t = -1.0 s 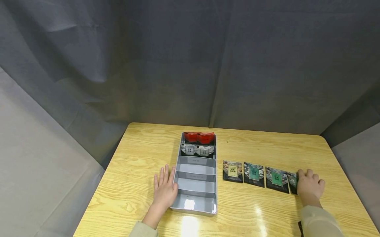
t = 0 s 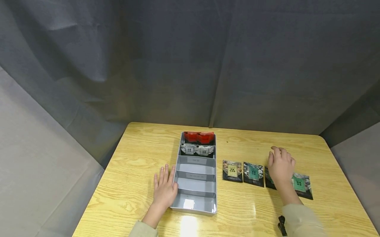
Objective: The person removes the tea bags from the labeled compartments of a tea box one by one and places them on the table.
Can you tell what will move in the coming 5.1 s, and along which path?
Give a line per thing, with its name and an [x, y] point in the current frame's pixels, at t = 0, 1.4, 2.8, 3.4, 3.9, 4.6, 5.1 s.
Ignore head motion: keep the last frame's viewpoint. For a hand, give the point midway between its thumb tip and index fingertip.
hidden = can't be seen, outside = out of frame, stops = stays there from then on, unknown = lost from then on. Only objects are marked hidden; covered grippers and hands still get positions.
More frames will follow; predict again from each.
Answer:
white and black tea bag: [205, 151] [203, 151] [232, 155] [231, 190] [230, 195] stops
right hand: [274, 150] [210, 149] [243, 149] [239, 180] [237, 184] [237, 183] [233, 165]

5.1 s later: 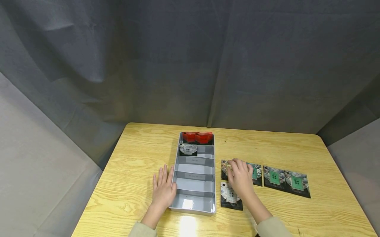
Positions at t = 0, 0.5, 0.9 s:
right hand: [231, 164] [213, 149] [201, 144]

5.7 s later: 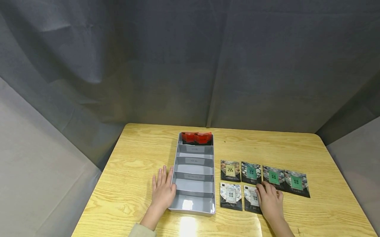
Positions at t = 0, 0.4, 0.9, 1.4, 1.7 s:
right hand: [260, 187] [260, 184] [252, 162] [227, 142] [217, 137]

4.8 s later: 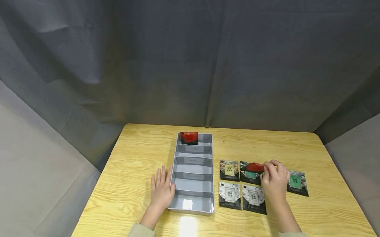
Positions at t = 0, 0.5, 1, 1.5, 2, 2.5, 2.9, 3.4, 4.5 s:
red and black tea bag: [254, 169] [275, 192] [279, 203] [275, 202] [272, 201] [272, 200] [276, 201] stops
right hand: [268, 165] [287, 184] [288, 191] [285, 192] [282, 190] [284, 188] [274, 171] [235, 147] [201, 134]

